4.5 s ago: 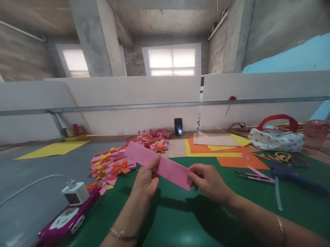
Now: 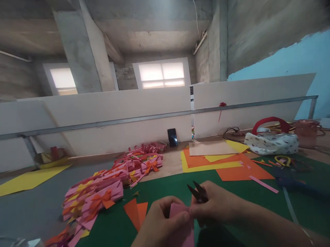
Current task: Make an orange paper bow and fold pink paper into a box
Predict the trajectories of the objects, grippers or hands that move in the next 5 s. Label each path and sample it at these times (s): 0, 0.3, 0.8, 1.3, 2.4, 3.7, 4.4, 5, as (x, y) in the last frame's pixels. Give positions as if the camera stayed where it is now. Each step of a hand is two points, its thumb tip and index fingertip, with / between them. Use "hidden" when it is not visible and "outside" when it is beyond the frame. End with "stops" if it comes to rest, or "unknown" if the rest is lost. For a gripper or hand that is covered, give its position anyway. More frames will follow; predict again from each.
pink paper sheet: (183, 228) (180, 226) (180, 229) (180, 233) (179, 235) (182, 238) (183, 240) (187, 242)
pink-handled thread snips: (199, 194) (198, 203) (194, 208) (195, 209) (191, 212) (187, 214) (184, 215) (184, 216)
left hand: (193, 212)/(186, 214) (191, 205)/(183, 211) (192, 211)/(187, 216) (192, 215)/(184, 208) (187, 219)/(184, 200) (189, 224)/(183, 193) (189, 225)/(183, 194) (193, 226)/(184, 195)
right hand: (192, 214)/(198, 221) (199, 203)/(196, 210) (196, 208)/(196, 225) (196, 212)/(199, 229) (195, 216)/(197, 228) (193, 219)/(203, 231) (193, 221)/(205, 234) (194, 224)/(197, 239)

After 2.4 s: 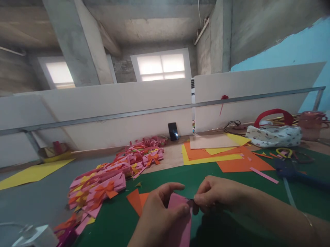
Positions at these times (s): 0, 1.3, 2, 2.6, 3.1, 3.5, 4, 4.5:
pink paper sheet: (180, 222) (182, 225) (184, 226) (187, 228) (188, 229) (189, 229) (186, 225) (187, 224)
pink-handled thread snips: (192, 200) (188, 202) (185, 203) (184, 205) (183, 205) (184, 204) (192, 183) (208, 179)
left hand: (188, 207)/(184, 190) (189, 211)/(184, 183) (189, 213)/(184, 184) (194, 214)/(184, 185) (194, 214)/(185, 187) (195, 213)/(186, 187) (190, 213)/(179, 178) (177, 180)/(176, 180)
right hand: (195, 205)/(197, 216) (193, 207)/(203, 218) (193, 209)/(205, 221) (194, 212)/(198, 225) (188, 212)/(194, 228) (188, 211)/(190, 227) (187, 185)/(189, 194) (195, 192)/(200, 190)

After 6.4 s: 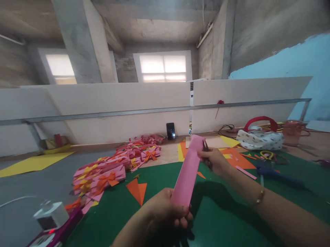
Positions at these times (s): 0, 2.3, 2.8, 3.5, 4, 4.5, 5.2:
pink paper sheet: (188, 175) (220, 176) (207, 176) (187, 176) (185, 195) (181, 193) (185, 206)
pink-handled thread snips: (207, 149) hidden (244, 180) stops
right hand: (194, 153)/(199, 157) (216, 182)/(217, 182) unknown

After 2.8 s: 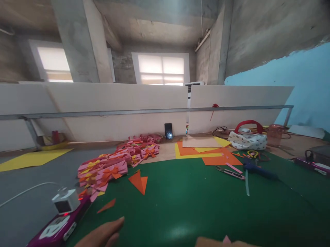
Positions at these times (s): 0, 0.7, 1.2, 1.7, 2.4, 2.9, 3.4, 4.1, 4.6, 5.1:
pink paper sheet: (201, 169) (184, 169) (182, 185) (179, 183) (182, 193) (182, 186) (177, 188) (184, 193) (184, 186) (175, 153)

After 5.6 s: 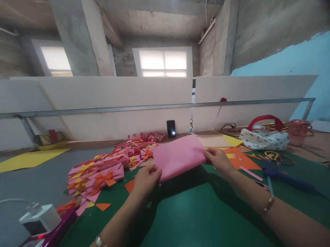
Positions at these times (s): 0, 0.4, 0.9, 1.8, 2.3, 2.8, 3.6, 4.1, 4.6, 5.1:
pink paper sheet: (179, 157) (182, 166) (181, 173) (186, 175) (188, 179) (187, 177) (189, 194) (188, 196) (188, 196) (191, 196)
left hand: (163, 172)/(160, 176) (168, 185)/(165, 175) (168, 171)/(166, 170) (164, 167)/(164, 162) (163, 168)/(166, 168) (162, 166)/(165, 167) (159, 186)/(163, 190) (158, 190)/(163, 192) (168, 187)/(171, 191) (185, 182)/(180, 176)
right hand: (202, 153)/(204, 156) (200, 159)/(204, 160) (199, 166)/(195, 157) (203, 148)/(203, 154) (203, 151)/(202, 151) (204, 150)/(204, 152) (203, 171)/(202, 174) (201, 171)/(198, 170) (196, 175)/(197, 179) (194, 178)/(197, 179)

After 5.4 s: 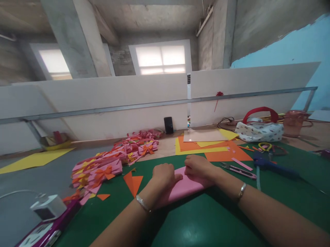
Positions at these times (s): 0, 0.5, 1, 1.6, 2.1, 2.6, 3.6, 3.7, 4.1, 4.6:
pink paper sheet: (183, 187) (184, 188) (186, 188) (187, 186) (181, 189) (188, 185) (173, 192) (176, 193) (177, 171) (174, 158)
left hand: (181, 175)/(171, 175) (185, 205)/(172, 183) (180, 221)/(182, 178) (185, 201)/(185, 183) (188, 208)/(188, 183) (188, 207)/(186, 177) outside/(169, 215) outside/(169, 218) (163, 164)/(155, 161) (159, 156)/(158, 158)
right hand: (186, 171)/(189, 171) (186, 171)/(189, 171) (192, 171)/(190, 171) (195, 172)/(191, 167) (187, 204)/(189, 195) (216, 173)/(218, 167) (183, 171)/(183, 168) (186, 174)/(185, 170) (192, 152)/(194, 154) (191, 146)/(192, 148)

